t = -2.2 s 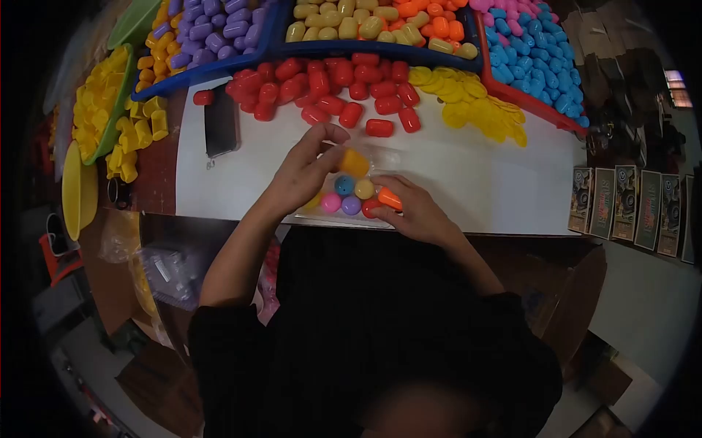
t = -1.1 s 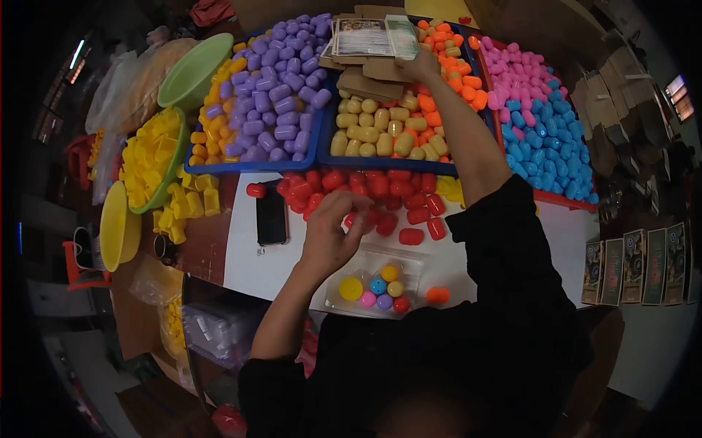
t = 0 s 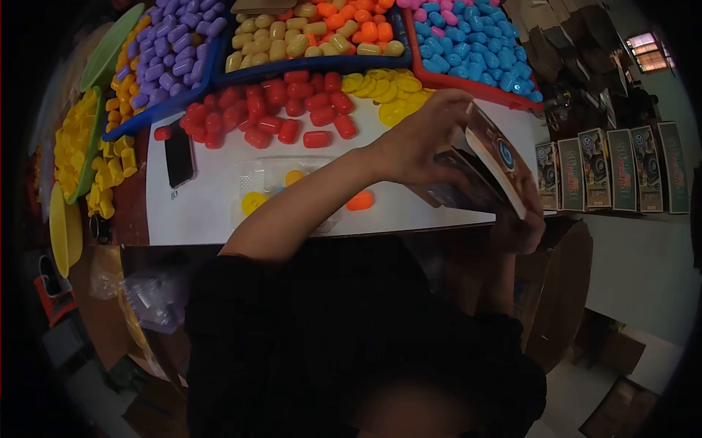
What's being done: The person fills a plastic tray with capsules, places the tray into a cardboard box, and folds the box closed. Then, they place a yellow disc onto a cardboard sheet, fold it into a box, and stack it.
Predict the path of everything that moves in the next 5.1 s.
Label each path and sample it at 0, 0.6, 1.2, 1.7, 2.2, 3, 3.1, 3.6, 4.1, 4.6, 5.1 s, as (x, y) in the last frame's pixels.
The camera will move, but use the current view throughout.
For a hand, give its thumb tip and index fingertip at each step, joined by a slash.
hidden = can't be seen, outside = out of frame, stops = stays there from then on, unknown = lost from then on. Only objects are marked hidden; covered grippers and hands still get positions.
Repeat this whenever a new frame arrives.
clear plastic tray: (285, 192) (285, 192) (285, 192) (285, 192) (285, 192) (302, 200) (302, 201) (282, 196) (289, 197) hidden hidden
orange capsule: (360, 200) (360, 200) (360, 200) hidden hidden (339, 198) hidden hidden hidden hidden hidden
amber capsule: (294, 178) (294, 178) (294, 178) (294, 178) (303, 181) (317, 185) (318, 181) (310, 180) (315, 183) hidden hidden
yellow plastic cup piece: (253, 204) (253, 204) (253, 204) (253, 204) (253, 204) (264, 203) (265, 203) (271, 203) (280, 212) hidden hidden
printed cardboard box: (483, 164) (468, 158) (509, 156) (468, 183) (435, 188) (384, 194) (369, 194) (348, 195) (349, 196) (329, 202) (335, 195)
left hand: (462, 183)/(474, 129) (470, 187)/(466, 125) (439, 152)/(456, 110) (381, 201)/(396, 172) (329, 210)/(337, 194) (295, 230)/(324, 160) (302, 232)/(323, 158) (258, 211)/(251, 197) (271, 212)/(276, 211) (299, 204)/(318, 202) (314, 244)/(322, 213)
right hand: (500, 194)/(523, 182) (463, 206)/(492, 141) (548, 205)/(564, 179) (429, 211)/(452, 185) (410, 205)/(408, 213) (357, 219)/(354, 224) (343, 216)/(339, 220) (313, 221)/(312, 230) (316, 225)/(313, 228) (343, 241)/(332, 205) (388, 119)/(400, 114)

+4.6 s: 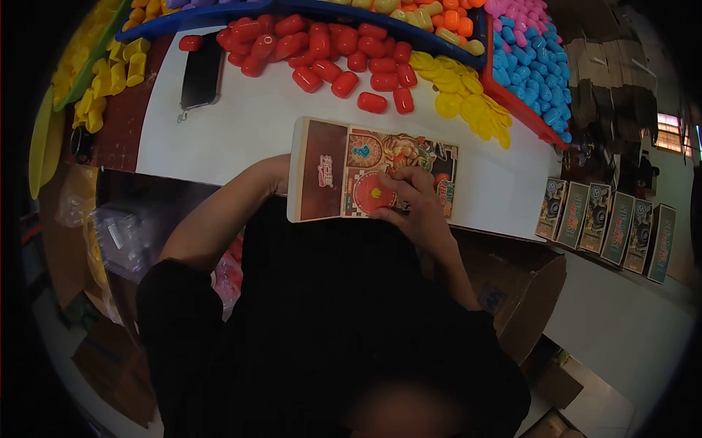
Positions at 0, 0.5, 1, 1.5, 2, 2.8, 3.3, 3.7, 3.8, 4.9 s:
clear plastic tray: hidden hidden hidden hidden hidden hidden hidden (456, 195) (464, 180) hidden
yellow plastic cup piece: hidden hidden hidden hidden hidden hidden hidden (472, 223) (490, 202) hidden
printed cardboard box: (375, 173) (382, 170) (393, 161) (390, 160) (390, 160) (387, 165) (384, 162) (431, 177) (480, 160) (443, 148)
yellow disc: hidden (445, 104) (462, 102) (426, 151) (391, 178) (388, 178) (389, 180) hidden hidden hidden
left hand: (344, 166)/(358, 169) (350, 214)/(373, 184) (361, 198)/(390, 166) (372, 199)/(397, 165) (372, 197)/(402, 137) (368, 183)/(372, 156) (334, 139)/(328, 99) (454, 120)/(449, 78) (490, 124)/(483, 104) (488, 193)/(523, 84)
right hand: (377, 217)/(381, 177) (442, 109)/(454, 109) (447, 106)/(460, 103) (431, 163)/(442, 150) (397, 198)/(407, 177) (405, 190)/(405, 177) (386, 203)/(399, 165) (486, 231)/(499, 216) (531, 215)/(532, 203) (471, 202)/(532, 153)

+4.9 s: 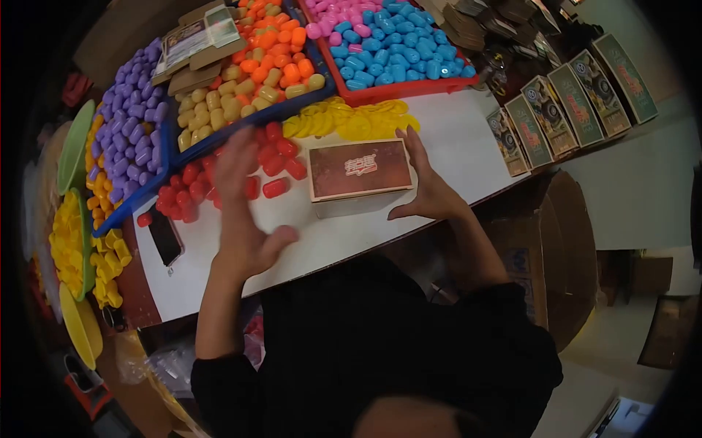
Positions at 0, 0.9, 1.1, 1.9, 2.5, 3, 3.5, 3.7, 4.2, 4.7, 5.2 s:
printed cardboard box: (360, 175) (492, 143) stops
clear plastic tray: hidden hidden hidden (266, 260) (274, 245) (271, 245) (267, 243) (266, 244) (265, 244) (264, 243) (260, 234)
yellow plastic cup piece: hidden hidden hidden hidden (158, 266) (246, 270) (246, 266) (247, 266) (246, 264) (243, 262) (236, 261)
left hand: (304, 228)/(252, 141) (203, 390)/(203, 393) (176, 399)/(177, 400) (133, 265)/(128, 259) (150, 266)/(144, 253) (239, 268)/(243, 264) (238, 270)/(240, 265) (238, 272)/(241, 268) (237, 271)/(241, 266) (237, 266)/(239, 262) (237, 257)/(236, 252)
right hand: (383, 212)/(401, 129) (427, 152)/(437, 137) (361, 176)/(359, 160) (292, 284)/(280, 277) (291, 276)/(283, 266) (274, 195)/(265, 183) (333, 28)/(352, 29) (331, 22)/(340, 13) (345, 29)/(344, 27) (352, 35)/(354, 26) (282, 250)/(263, 244)

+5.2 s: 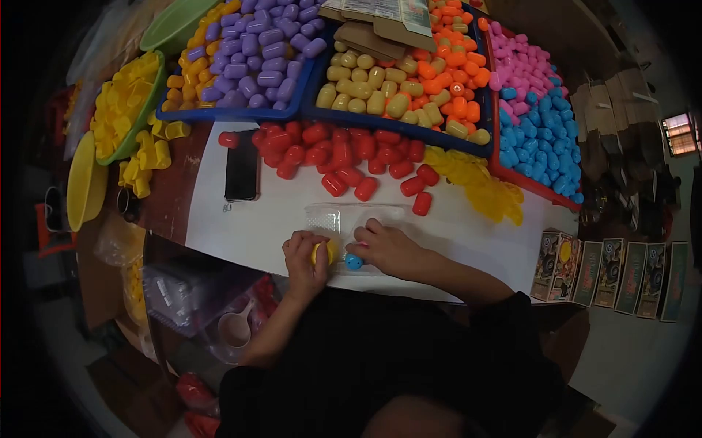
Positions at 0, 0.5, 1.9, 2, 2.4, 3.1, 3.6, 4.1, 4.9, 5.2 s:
clear plastic tray: (353, 235) (355, 236) (355, 238) (355, 238) (355, 238) (355, 238) (349, 239) (362, 254) stops
tan capsule: (479, 137) (479, 137) (483, 136) (482, 138) (475, 187) (389, 249) (381, 239) stops
orange capsule: hidden hidden (470, 125) (469, 125) (463, 164) (364, 241) stops
amber capsule: hidden hidden hidden hidden (184, 88) (348, 240) hidden hidden hidden (355, 247)
purple capsule: hidden hidden hidden hidden hidden (344, 215) hidden hidden hidden (363, 226)
printed cardboard box: (378, 13) (378, 13) (378, 13) (378, 13) (378, 13) hidden hidden (381, 3) (489, 153) (490, 220)
left hand: (323, 247)/(324, 242) (323, 252)/(315, 232) (175, 69)/(165, 73) (180, 71)/(173, 70) (189, 84)/(188, 71) (360, 224)/(354, 206) (357, 224)/(358, 217) (388, 219)/(389, 210) (439, 198)/(458, 145) (447, 258)/(471, 208)
right hand: (368, 264)/(352, 248) (389, 267)/(371, 228) (467, 126)/(475, 122) (465, 128)/(474, 122) (474, 159)/(470, 151) (384, 261)/(382, 235) (384, 254)/(391, 230) (393, 28)/(426, 19) (503, 232)/(502, 208) (524, 233)/(544, 204)

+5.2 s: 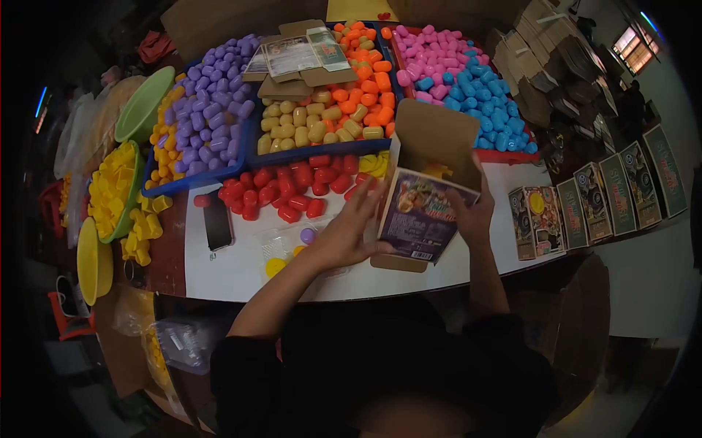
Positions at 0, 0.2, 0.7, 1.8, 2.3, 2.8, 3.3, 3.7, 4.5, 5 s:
clear plastic tray: (296, 250) (296, 250) (296, 250) (296, 250) (303, 250) (298, 262) (284, 262) (303, 278) hidden hidden
red capsule: (325, 257) (325, 257) (325, 257) (325, 257) (324, 260) (327, 273) hidden hidden hidden hidden
pink capsule: (308, 259) (308, 259) (308, 259) (308, 259) (308, 264) (311, 272) (312, 275) hidden hidden hidden
printed cardboard box: (426, 197) (428, 208) (420, 236) (446, 246) (418, 247) (374, 252) (358, 256) (359, 255) (357, 256) (359, 249)
yellow disc: hidden hidden hidden hidden hidden hidden hidden hidden (426, 179) (375, 240)
left hand: (386, 241)/(386, 188) (393, 237)/(389, 184) (397, 274)/(391, 225) (383, 268)/(403, 251) (313, 285)/(322, 215) (302, 291)/(314, 226) (272, 272)/(269, 271) (325, 269)/(333, 264) (338, 294)/(342, 261) (352, 286)/(353, 255)
right hand: (447, 190)/(464, 159) (428, 248)/(448, 205) (427, 271)/(449, 238) (506, 245)/(518, 227) (390, 267)/(392, 264) (345, 276)/(343, 277) (323, 281)/(325, 280) (324, 287)/(323, 273) (425, 182)/(436, 171) (385, 246)/(377, 237)

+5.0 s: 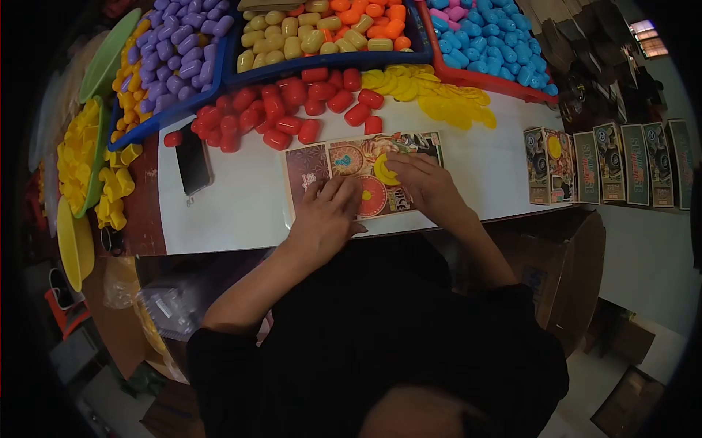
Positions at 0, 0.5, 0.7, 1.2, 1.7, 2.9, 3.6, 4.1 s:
printed cardboard box: (364, 178) (363, 179) (362, 181) (365, 183) (370, 185) (503, 187) (499, 197) (581, 167)
yellow disc: (387, 169) (390, 168) (387, 172) (365, 200) (364, 199) hidden hidden (597, 186)
left hand: (358, 225)/(360, 186) (358, 220)/(359, 170) (359, 222)/(356, 158) (354, 213)/(347, 183) (352, 204)/(344, 182) (425, 189)/(449, 147) (440, 219)/(441, 113) (174, 251)/(164, 245)
right hand: (399, 176)/(389, 165) (399, 181)/(397, 163) (395, 195)/(395, 172) (380, 209)/(375, 192) (382, 195)/(381, 192) (484, 194)/(496, 154) (467, 199)/(484, 140) (577, 209)/(593, 197)

